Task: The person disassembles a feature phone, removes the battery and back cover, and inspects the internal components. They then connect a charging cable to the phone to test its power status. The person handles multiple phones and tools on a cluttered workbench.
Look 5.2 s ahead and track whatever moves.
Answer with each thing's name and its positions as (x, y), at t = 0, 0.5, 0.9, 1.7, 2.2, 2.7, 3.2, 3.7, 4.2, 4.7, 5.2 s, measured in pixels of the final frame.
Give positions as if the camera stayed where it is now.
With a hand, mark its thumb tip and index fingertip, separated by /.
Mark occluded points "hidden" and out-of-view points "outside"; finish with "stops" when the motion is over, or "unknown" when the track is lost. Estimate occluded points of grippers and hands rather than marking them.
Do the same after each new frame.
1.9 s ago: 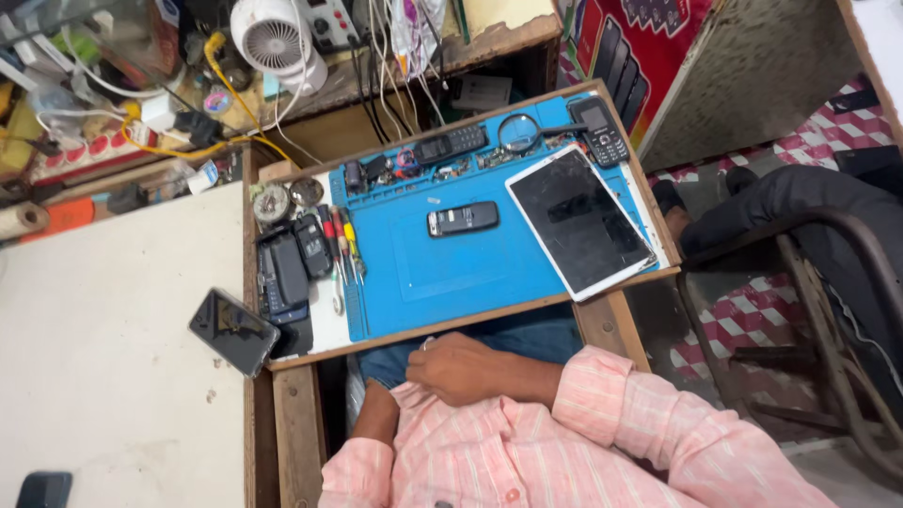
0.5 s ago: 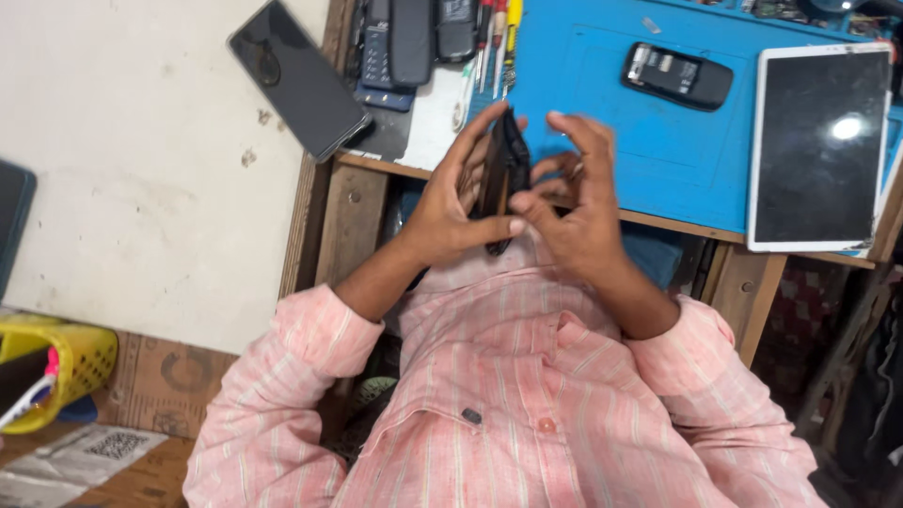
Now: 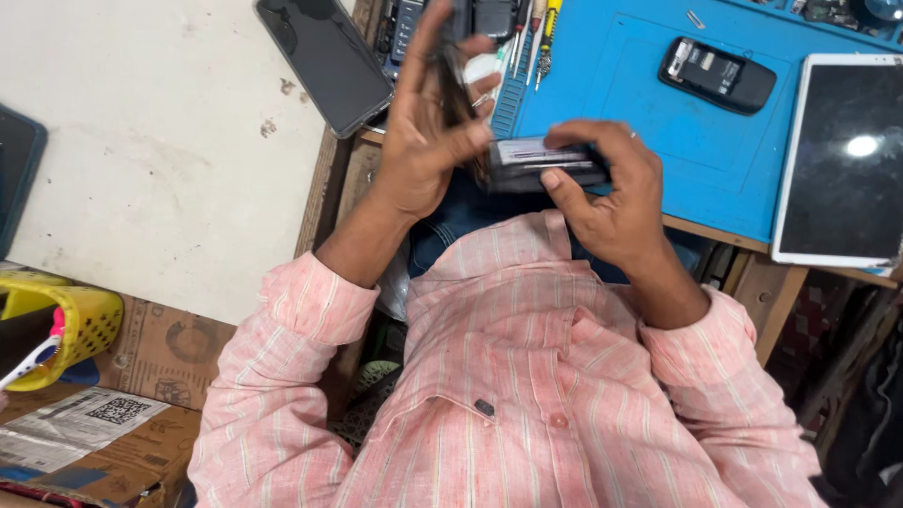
black leather wallet: (505, 144) (492, 141) (475, 135) (516, 119) (515, 119) (506, 112) (500, 116) (524, 144) (518, 142) (526, 132) (525, 134)
left hand: (497, 145)/(447, 20) (465, 139)/(420, 12) (448, 136)/(442, 22) (496, 182)/(459, 59) (500, 175)/(465, 60) (506, 168)/(461, 57) (490, 170)/(459, 57) (506, 160)/(495, 76) (480, 161)/(495, 87) (505, 180)/(478, 62) (501, 180)/(474, 69)
right hand: (533, 178)/(549, 132) (566, 156)/(561, 129) (556, 179)/(541, 153) (547, 171)/(551, 117) (537, 186)/(547, 114) (554, 172)/(539, 137) (528, 183)/(532, 150) (541, 138)/(535, 110) (562, 119)/(552, 91) (533, 196)/(544, 88) (549, 178)/(545, 109)

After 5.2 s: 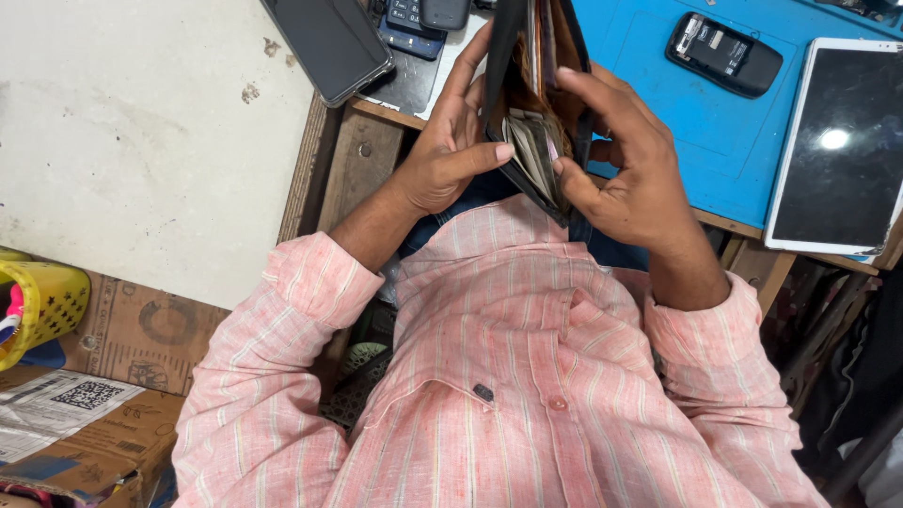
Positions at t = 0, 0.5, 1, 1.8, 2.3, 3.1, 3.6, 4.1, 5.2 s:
black leather wallet: (538, 110) (531, 95) (526, 93) (526, 84) (515, 77) (483, 57) (586, 54) (580, 105) (437, 193)
left hand: (508, 158)/(485, 33) (506, 140)/(471, 22) (507, 143)/(470, 22) (503, 138)/(474, 13) (494, 141)/(479, 13) (433, 66)/(489, 38) (542, 25)/outside (562, 118)/(546, 81) (440, 227)/(443, 137)
right hand: (559, 160)/(565, 84) (548, 152)/(558, 130) (531, 151)/(564, 148) (534, 148)/(559, 135) (535, 63)/(533, 29) (497, 168)/outside (625, 133)/(653, 75) (688, 137)/(727, 63) (490, 262)/(482, 216)

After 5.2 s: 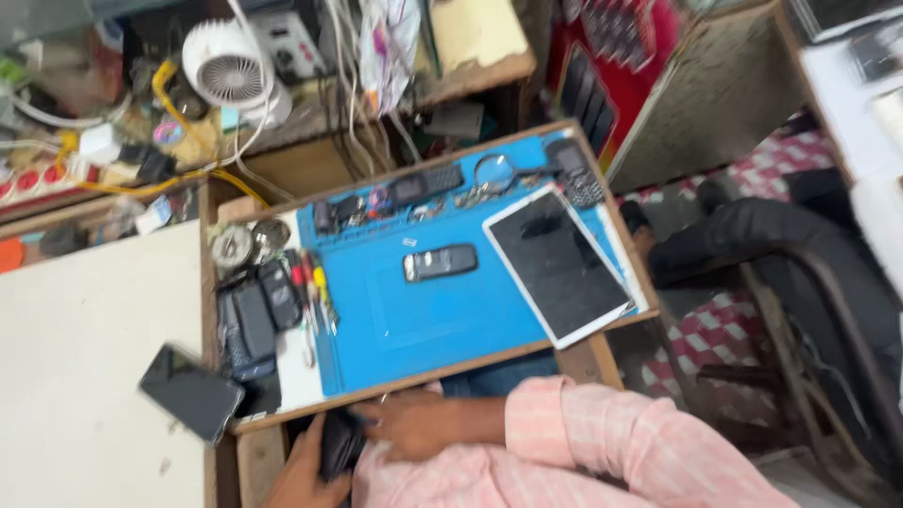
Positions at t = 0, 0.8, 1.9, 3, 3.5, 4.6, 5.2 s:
black leather wallet: (340, 442) (329, 447) (325, 430) hidden hidden hidden hidden
black Samsung keypad phone: (574, 172) (574, 172) (574, 172) (574, 172) (574, 172) (574, 172) (543, 195)
white tablet with cracked screen: (559, 265) (559, 265) (559, 265) (559, 265) (559, 265) (563, 228) (559, 262)
left hand: (356, 465)/(323, 402) (346, 455)/(313, 420) (364, 466)/(344, 419) (356, 412)/(325, 371) (317, 373)/(313, 337) (292, 268)/(258, 229) (318, 269)/(272, 223)
right hand: (387, 462)/(365, 434) (357, 469)/(351, 434) (363, 474)/(373, 453) (360, 461)/(364, 451) (499, 274)/(513, 245) (553, 285)/(591, 216) (527, 193)/(520, 179)

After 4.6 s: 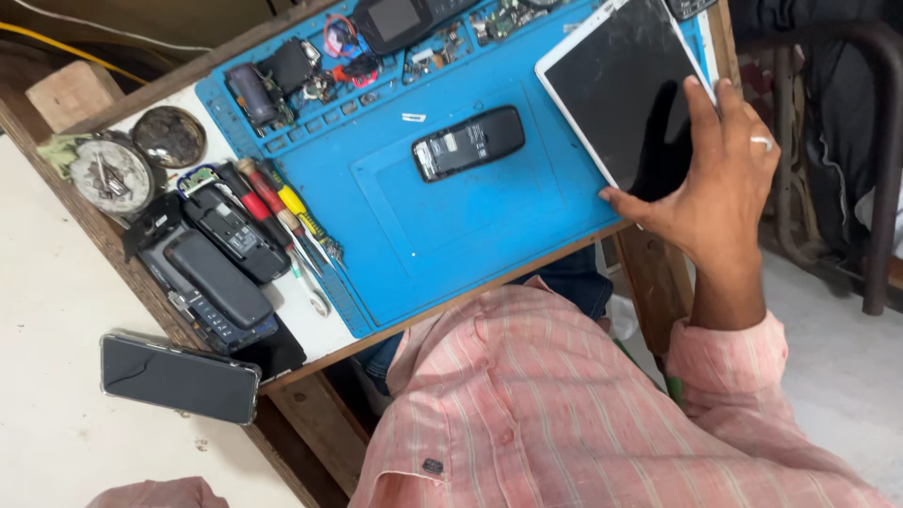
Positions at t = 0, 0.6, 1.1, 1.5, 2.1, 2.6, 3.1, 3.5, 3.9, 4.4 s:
black feature phone without back cover: (468, 143) (468, 143) (468, 143) (487, 171) (501, 165) (477, 168) (471, 182) (461, 180) (457, 185) (474, 201)
black Samsung keypad phone: (690, 7) (593, 29) (586, 10) (649, 32) stops
white tablet with cracked screen: (632, 99) (622, 160) stops
left hand: (225, 388)/(91, 355) (279, 371)/(119, 336) (416, 264)/(383, 191) (430, 262)/(405, 213) (435, 275)/(373, 217) (426, 234)/(368, 169) (437, 229)/(367, 168) (445, 229)/(351, 163) (446, 231)/(366, 165) (408, 236)/(439, 217)
right hand: (606, 194)/(696, 84) (582, 39)/(572, 9) (558, 40)/(555, 4) (511, 183)/(508, 127) (463, 252)/(440, 190) (453, 221)/(445, 151) (461, 220)/(461, 154) (462, 209)/(464, 135) (468, 216)/(465, 161) (489, 191)/(485, 154)

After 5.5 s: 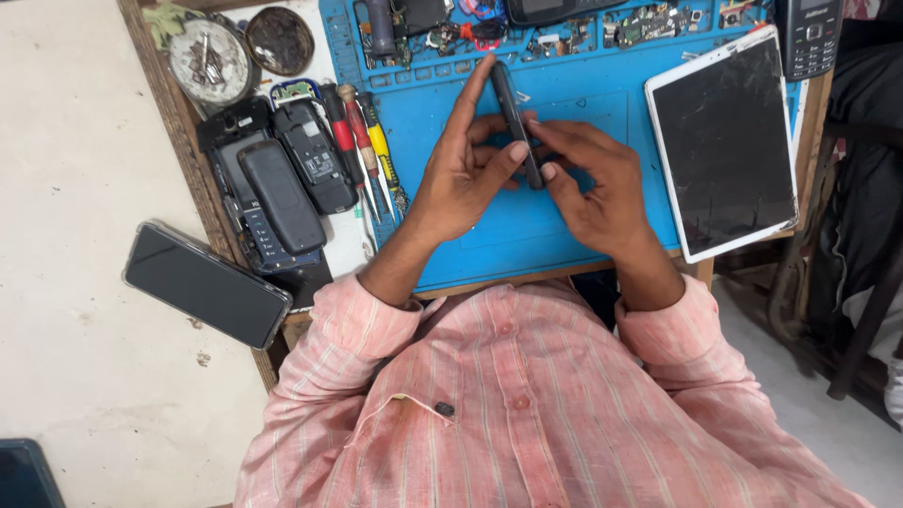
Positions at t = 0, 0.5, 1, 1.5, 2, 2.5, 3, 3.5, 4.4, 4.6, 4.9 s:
black feature phone without back cover: (516, 124) (508, 117) (512, 116) (510, 117) (506, 110) (501, 115) (479, 107) (479, 110) (456, 113) (490, 130) (518, 156)
phone front cover with keypad: hidden hidden hidden (529, 113) (518, 110) (533, 104) (564, 85) (565, 82) (534, 173) (535, 181) (539, 178)
left hand: (520, 149)/(476, 59) (523, 148)/(464, 53) (537, 166)/(465, 54) (535, 176)/(463, 52) (533, 175)/(462, 52) (533, 179)/(466, 45) (490, 164)/(444, 36) (490, 155)/(449, 42) (497, 146)/(440, 44) (512, 165)/(470, 65) (507, 194)/(501, 101)
right hand: (551, 166)/(537, 125) (545, 171)/(536, 133) (546, 169)/(540, 135) (549, 163)/(544, 132) (531, 181)/(537, 136) (544, 172)/(568, 107) (578, 146)/(602, 89) (578, 142)/(604, 88) (571, 200)/(572, 149) (568, 198)/(566, 161) (555, 183)/(563, 151)

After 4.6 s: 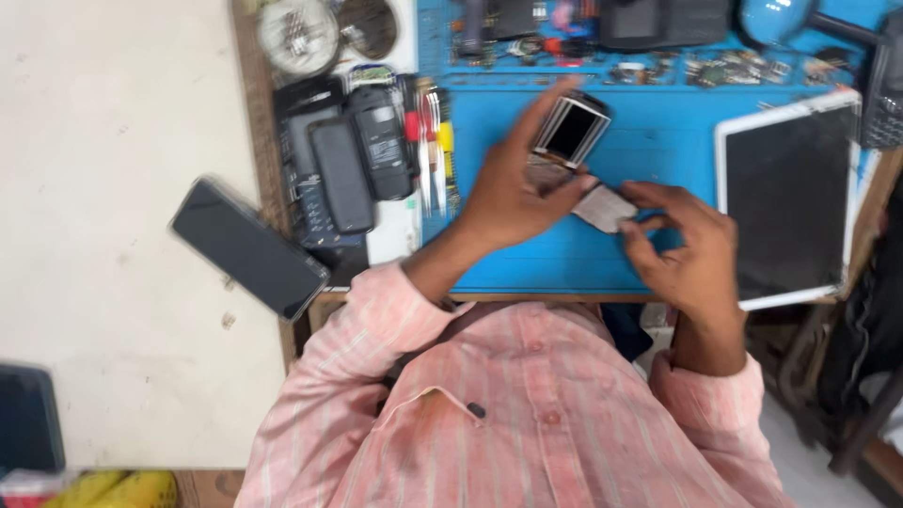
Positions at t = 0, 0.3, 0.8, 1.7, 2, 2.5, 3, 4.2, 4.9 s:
black feature phone without back cover: (564, 144) (559, 185) (582, 178) (621, 176) (619, 181) (658, 190) (619, 191) stops
black Samsung keypad phone: outside outside outside outside outside (835, 147) (565, 145) (572, 151) (579, 159)
left hand: (582, 182)/(566, 78) (566, 209)/(584, 118) (569, 213)/(587, 146) (592, 196)/(595, 128) (589, 198)/(594, 130) (634, 219)/(636, 126) (574, 174)/(525, 61) (588, 187)/(544, 87) (591, 193)/(550, 97)
right hand: (627, 224)/(632, 187) (622, 207)/(638, 177) (607, 213)/(621, 177) (773, 223)/(883, 162) (872, 143)/outside (873, 203)/(830, 162) (606, 204)/(619, 168) (600, 213)/(600, 143) (601, 205)/(598, 140)

